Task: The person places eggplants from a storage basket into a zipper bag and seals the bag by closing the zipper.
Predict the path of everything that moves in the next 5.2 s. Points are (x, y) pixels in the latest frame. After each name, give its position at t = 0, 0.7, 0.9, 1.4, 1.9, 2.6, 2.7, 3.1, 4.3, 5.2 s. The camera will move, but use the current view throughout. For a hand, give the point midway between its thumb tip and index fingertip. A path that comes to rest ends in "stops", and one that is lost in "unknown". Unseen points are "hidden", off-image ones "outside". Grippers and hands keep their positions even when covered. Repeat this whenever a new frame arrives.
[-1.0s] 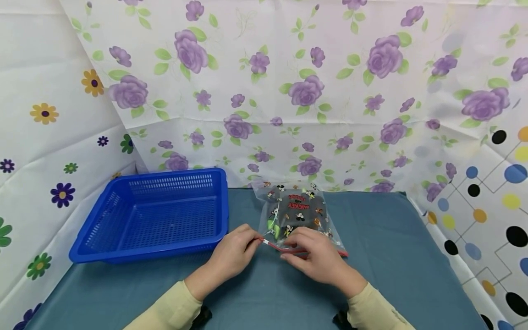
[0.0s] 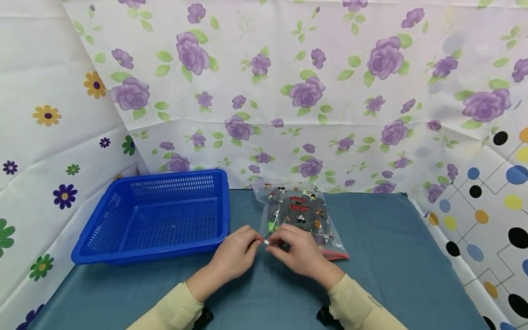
right hand: (264, 244) (263, 243) (263, 242) (266, 244) (272, 245) (277, 246) (277, 246) (281, 247) (291, 247) (295, 245)

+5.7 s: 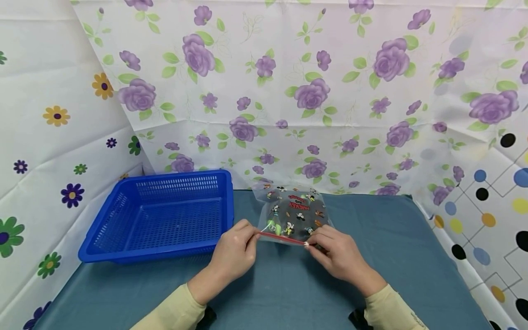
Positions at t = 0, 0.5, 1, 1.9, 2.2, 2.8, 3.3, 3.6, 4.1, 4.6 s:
clear cartoon-print zipper bag with eggplants: (296, 216) (295, 216) (294, 214) (292, 213) (293, 213) (291, 211) (289, 210) (289, 209) stops
left hand: (258, 233) (256, 231) (255, 229) (255, 229) (254, 228) (253, 225) (251, 223) (249, 222) (246, 220) (244, 218)
right hand: (302, 245) (305, 243) (307, 242) (311, 240) (312, 239) (315, 238) (318, 236) (319, 236) stops

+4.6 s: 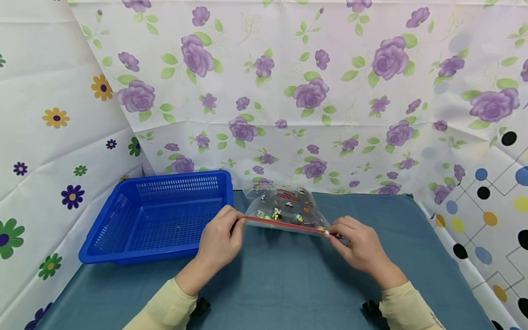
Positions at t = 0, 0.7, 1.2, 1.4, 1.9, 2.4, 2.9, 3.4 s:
left hand: (243, 218) (240, 216) (239, 215) (239, 214) (239, 214) (239, 215) (242, 223) (245, 243)
right hand: (322, 235) (325, 233) (328, 232) (329, 232) (330, 231) (332, 230) (336, 232) (338, 237)

